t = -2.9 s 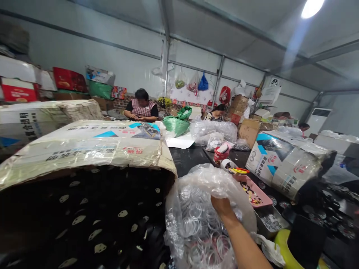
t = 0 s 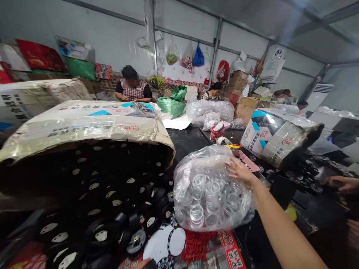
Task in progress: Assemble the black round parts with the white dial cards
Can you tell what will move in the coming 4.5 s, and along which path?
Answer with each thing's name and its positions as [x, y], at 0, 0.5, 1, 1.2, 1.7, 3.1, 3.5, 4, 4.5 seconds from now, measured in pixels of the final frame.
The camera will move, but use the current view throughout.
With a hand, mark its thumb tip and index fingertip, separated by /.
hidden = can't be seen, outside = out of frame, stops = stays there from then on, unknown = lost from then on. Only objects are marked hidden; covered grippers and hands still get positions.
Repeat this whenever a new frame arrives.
right hand: [230, 164]/[230, 155] [223, 192]/[216, 184] [216, 185]/[209, 180] [219, 179]/[214, 176] [237, 262]/[228, 250] [183, 247]/[176, 241] [182, 243]/[172, 234] outside outside

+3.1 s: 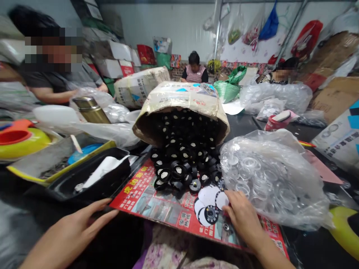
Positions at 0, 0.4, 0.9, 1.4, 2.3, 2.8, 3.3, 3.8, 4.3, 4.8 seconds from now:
black round case: hidden hidden [183, 211] [205, 208] [208, 219] [209, 221] [204, 209] [203, 215] [194, 210] [206, 217]
round black-and-white dial card: hidden hidden hidden [209, 209] [210, 218] [209, 219] [205, 208] [204, 214] [194, 209] [206, 215]
left hand: [124, 204]/[123, 194] [183, 173]/[187, 161] [190, 206]/[185, 201] [207, 208]/[208, 203] [213, 221]/[212, 211] [211, 224]/[213, 214] [205, 207]/[203, 208] [207, 215]/[207, 211] [196, 210]/[197, 212] [210, 221]/[209, 209]
right hand: [228, 203]/[223, 196] [227, 201]/[220, 191] [245, 224]/[238, 224] [216, 216]/[209, 214] [214, 213]/[216, 221] [211, 218]/[208, 223] [248, 220]/[250, 228] [226, 210]/[228, 213] [206, 227]/[205, 227] [213, 219]/[207, 224]

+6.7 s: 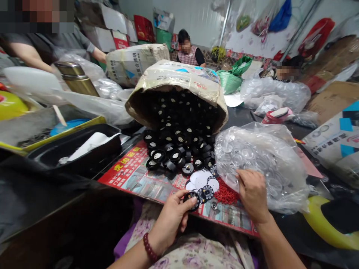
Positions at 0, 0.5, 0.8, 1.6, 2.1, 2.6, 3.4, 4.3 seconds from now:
black round case: [188, 169] [188, 169] [188, 169] [188, 169] [188, 170] [188, 171] [198, 198] [197, 198]
round black-and-white dial card: hidden hidden hidden hidden hidden [210, 200] [203, 195] [199, 195]
left hand: [198, 195]/[196, 193] [199, 202]/[200, 194] [201, 207]/[203, 197] unknown
right hand: [235, 177]/[230, 174] [202, 201]/[198, 189] [201, 202]/[197, 196] [212, 206]/[208, 199] [208, 193]/[208, 190] [213, 197]/[212, 199] [211, 189]/[208, 194] [202, 194]/[203, 198]

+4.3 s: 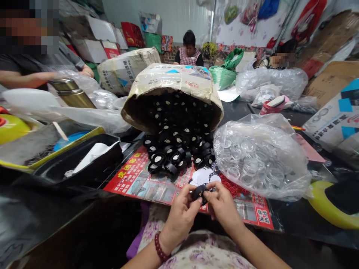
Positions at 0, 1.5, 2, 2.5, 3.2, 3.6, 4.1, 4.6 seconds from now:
black round case: [199, 194] [204, 194] [195, 192] [186, 189] [199, 192] [202, 194] [203, 195] [202, 192]
round black-and-white dial card: [200, 192] [204, 194] [196, 191] [188, 187] [199, 191] [202, 192] [203, 194] [203, 190]
right hand: [202, 191]/[205, 194] [219, 186]/[216, 190] unknown

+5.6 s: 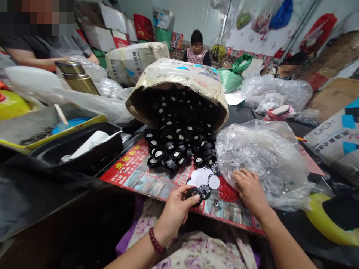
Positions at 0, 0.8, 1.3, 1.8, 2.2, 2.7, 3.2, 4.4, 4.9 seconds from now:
black round case: [194, 197] [205, 202] [199, 207] hidden hidden hidden hidden hidden hidden
black round case: hidden hidden hidden hidden [175, 168] [194, 198] [201, 192] [201, 201] [201, 202]
round black-and-white dial card: hidden hidden hidden hidden [214, 185] [205, 196] [206, 195] [201, 200] [202, 200]
clear round plastic cover: hidden [206, 198] [199, 203] hidden hidden hidden hidden hidden hidden
left hand: [201, 195]/[198, 191] [212, 210]/[212, 197] [202, 216]/[207, 206] [156, 183]/[163, 168] [172, 169]/[174, 164] [195, 186]/[195, 189] [200, 196]/[199, 181] [203, 201]/[200, 197] [202, 205]/[202, 201]
right hand: [240, 181]/[231, 177] [212, 202]/[207, 192] [207, 213]/[203, 199] [216, 187]/[215, 189] [223, 185]/[217, 185] [207, 196]/[206, 185] [209, 191]/[214, 194] [207, 199]/[209, 207] [207, 199]/[205, 200]

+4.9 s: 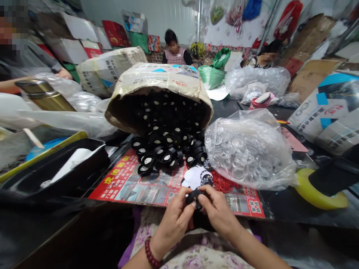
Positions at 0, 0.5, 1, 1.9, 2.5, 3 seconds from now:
black round case: [194, 199] [188, 193] [186, 191] [184, 185] [191, 189] [194, 192]
round black-and-white dial card: [195, 197] [189, 192] [186, 190] [184, 184] [192, 188] [194, 190]
left hand: [196, 201]/[195, 198] [190, 190]/[187, 187] [187, 189]/[186, 190] [183, 183]/[188, 189] [196, 193]/[194, 181] [196, 192]/[196, 184]
right hand: [199, 195]/[198, 196] [214, 194]/[210, 193] [218, 185]/[213, 189] [195, 193]/[195, 194] [198, 191]/[193, 196] [196, 193]/[200, 184]

